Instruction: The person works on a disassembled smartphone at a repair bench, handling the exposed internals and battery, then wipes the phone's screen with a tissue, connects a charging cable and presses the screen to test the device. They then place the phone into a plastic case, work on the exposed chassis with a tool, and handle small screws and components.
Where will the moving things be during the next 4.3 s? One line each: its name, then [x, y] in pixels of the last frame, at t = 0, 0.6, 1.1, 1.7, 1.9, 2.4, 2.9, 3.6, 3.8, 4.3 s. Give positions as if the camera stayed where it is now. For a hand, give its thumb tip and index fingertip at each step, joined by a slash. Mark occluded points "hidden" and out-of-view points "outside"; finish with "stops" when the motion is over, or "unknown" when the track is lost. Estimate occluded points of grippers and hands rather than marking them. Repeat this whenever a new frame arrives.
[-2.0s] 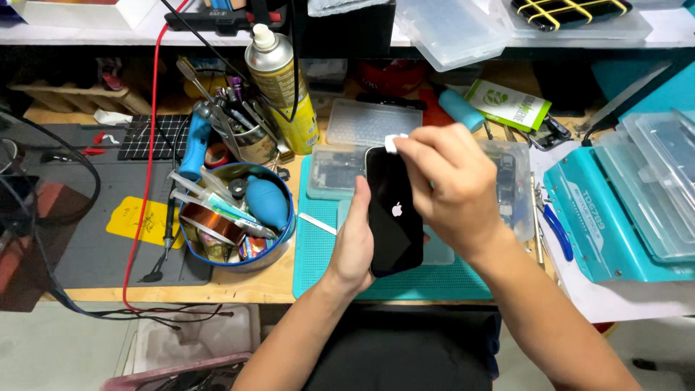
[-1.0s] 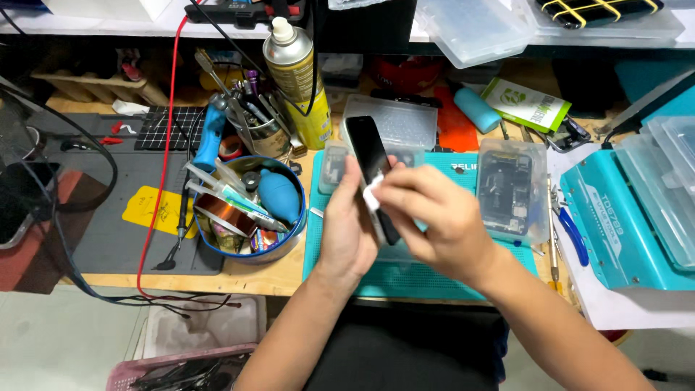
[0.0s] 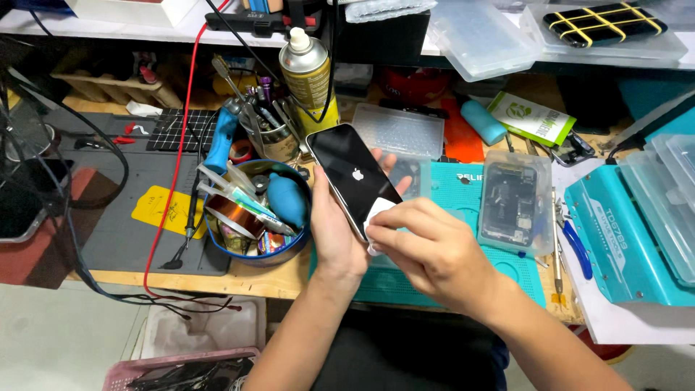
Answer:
black-screen smartphone: [354, 180] [393, 198] [389, 198] [363, 191] [403, 211] [402, 214] [411, 218] [394, 195] [363, 174] [356, 186]
white tissue: [378, 217] [414, 155] [417, 169] [416, 218] [421, 148] [405, 147] [400, 168] [429, 156] [403, 203] [396, 212]
left hand: [314, 166]/[360, 145] [351, 173]/[397, 165] [343, 179]/[379, 165] [324, 180]/[373, 159] [360, 186]/[408, 177] [374, 165]/[415, 163] [381, 177]/[429, 194] [353, 169]/[392, 164] [318, 155]/[364, 144] [316, 161]/[366, 144]
right hand: [384, 249]/[376, 230] [411, 183]/[407, 167] [412, 189]/[415, 176] [403, 234]/[403, 220] [417, 179]/[413, 159] [408, 179]/[394, 157] [405, 165]/[404, 149] [424, 159]/[426, 145] [400, 203]/[404, 194] [396, 244]/[383, 223]

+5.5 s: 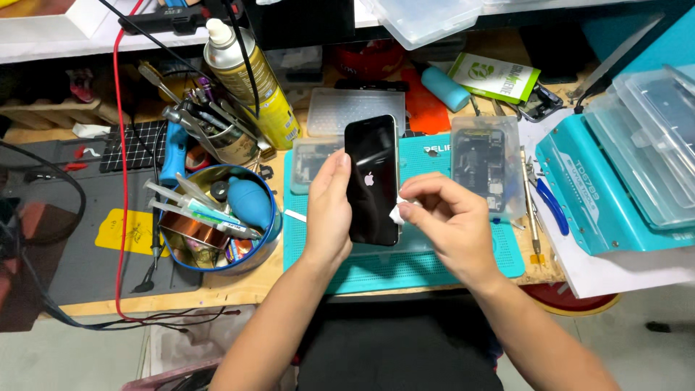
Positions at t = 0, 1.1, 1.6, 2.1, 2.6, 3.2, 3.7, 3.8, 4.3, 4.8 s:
black-screen smartphone: [372, 180] [352, 179] [355, 179] [363, 179] [344, 178] [367, 168] [366, 164] [367, 164] [371, 169] [364, 168]
white tissue: [400, 211] [386, 209] [394, 203] [401, 198] [407, 194] [476, 159] stops
left hand: [342, 155]/[360, 146] [379, 184]/[354, 166] [381, 178]/[357, 156] [320, 170]/[345, 150] [319, 175]/[332, 150] [326, 169]/[345, 143] [325, 164]/[340, 137] [326, 164]/[341, 137] [328, 172]/[341, 143] [320, 169]/[336, 141]
right hand: [405, 210]/[405, 194] [392, 215]/[386, 203] [381, 208]/[369, 200] [401, 192]/[376, 190] [421, 182]/[413, 177] [418, 201]/[416, 156] [390, 226]/[393, 149] [393, 221]/[395, 151] [394, 206]/[401, 163] [407, 212]/[398, 159]

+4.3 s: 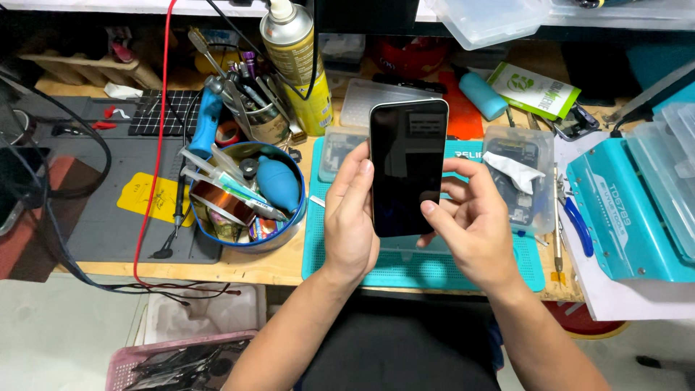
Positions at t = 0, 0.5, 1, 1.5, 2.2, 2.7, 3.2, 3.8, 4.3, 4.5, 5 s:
black-screen smartphone: [407, 167] [401, 165] [403, 170] [401, 171] [400, 188] [391, 179] [384, 178] stops
dark blue charging cable: [74, 264] [74, 264] [74, 264] [74, 264] [74, 264] [74, 264] [74, 264] [104, 268] [108, 272] [153, 275] [244, 210]
left hand: [364, 164]/[380, 138] [357, 160]/[375, 134] [358, 167]/[374, 141] [357, 168]/[373, 142] [390, 167]/[399, 160] [373, 140]/[369, 160] [332, 180]/[321, 157] [125, 265]/[103, 267] [124, 273]/[98, 270] [116, 236]/[89, 234] [350, 250]/[356, 250]
right hand: [424, 207]/[436, 165] [437, 215]/[434, 161] [427, 224]/[433, 172] [423, 219]/[431, 169] [438, 175]/[449, 143] [423, 160]/[436, 128] [367, 176]/[380, 158] [115, 261]/[123, 262] [156, 304]/[169, 300] [206, 315]/[216, 318] [279, 210]/[268, 192]

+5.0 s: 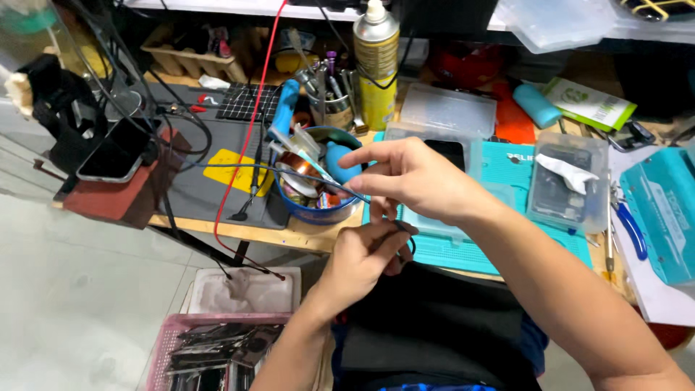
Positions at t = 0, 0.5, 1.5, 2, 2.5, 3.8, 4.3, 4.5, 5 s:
black-screen smartphone: [445, 159] [445, 159] [424, 150] [417, 129] [420, 124] [431, 128] [437, 148] [436, 148] [441, 147]
dark blue charging cable: [324, 182] [364, 199] [382, 203] [372, 210] [372, 209] [376, 214] [314, 212] [379, 234] [383, 235]
left hand: [406, 233]/[410, 236] [419, 215]/[431, 225] [448, 126]/[410, 109] [433, 93]/[411, 90] [435, 90]/[412, 88] [451, 99]/[417, 86] [461, 128]/[421, 100] [464, 131]/[419, 100] [412, 111]/[427, 129]
right hand: [354, 184]/[341, 172] [444, 214]/[436, 219] [450, 196]/[456, 191] [435, 187]/[434, 193] [435, 184]/[434, 190] [462, 166]/[429, 169] [463, 149]/[416, 143] [462, 149]/[416, 144] [478, 150]/[419, 153]

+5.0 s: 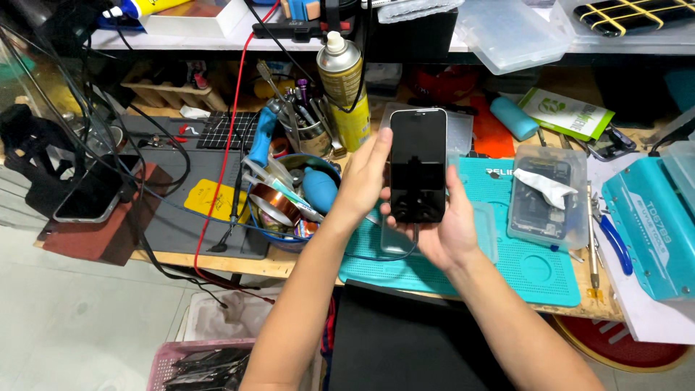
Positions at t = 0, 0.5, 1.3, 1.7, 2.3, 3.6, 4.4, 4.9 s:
black-screen smartphone: [418, 165] [377, 172] [299, 169] [292, 181] [301, 184] [325, 194] [286, 172] [250, 181]
dark blue charging cable: [364, 257] [361, 276] [316, 273] [317, 282] [321, 283] [320, 294] [319, 271] [305, 283]
left hand: [385, 132]/[404, 146] [326, 141]/[404, 157] [235, 155]/[315, 129] [231, 163]/[307, 149] [243, 163]/[313, 146] [270, 157]/[348, 157] [223, 165]/[280, 130] [184, 180]/[246, 136]
right hand: [455, 166]/[397, 172] [433, 158]/[354, 178] [355, 227]/[340, 229] [343, 248]/[332, 239] [343, 252]/[334, 244] [386, 211]/[370, 188] [351, 223]/[343, 229] [315, 227]/[312, 234]

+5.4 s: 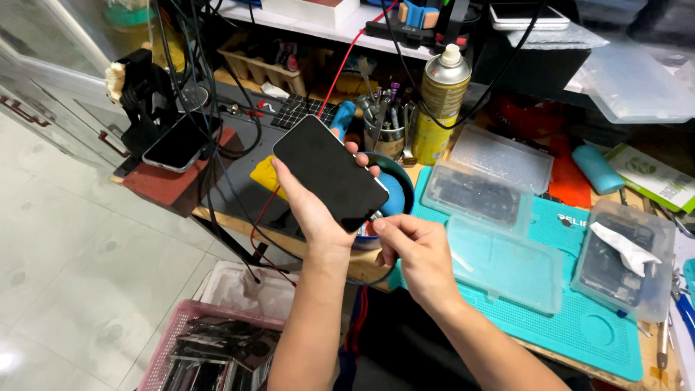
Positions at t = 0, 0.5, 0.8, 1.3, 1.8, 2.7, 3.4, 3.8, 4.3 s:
black-screen smartphone: [330, 173] [295, 166] [319, 169] [330, 169] [345, 172] [385, 177] [437, 198] [438, 201] [448, 199]
dark blue charging cable: [358, 282] [344, 257] [350, 256] [354, 261] [356, 263] [377, 268] [404, 283] stops
left hand: [266, 159]/[325, 132] [238, 152]/[293, 123] [265, 153]/[321, 126] [272, 148]/[339, 127] [288, 142]/[364, 131] [332, 152]/[401, 141] [400, 166]/[460, 165] [402, 166]/[461, 171] [413, 163]/[472, 171]
right hand: [384, 225]/[374, 235] [383, 232]/[369, 232] [371, 232]/[362, 234] [373, 231]/[365, 236] [378, 236]/[371, 245] [431, 215]/[446, 172] [471, 211]/[485, 161] [479, 212]/[492, 166] [490, 216]/[502, 173]

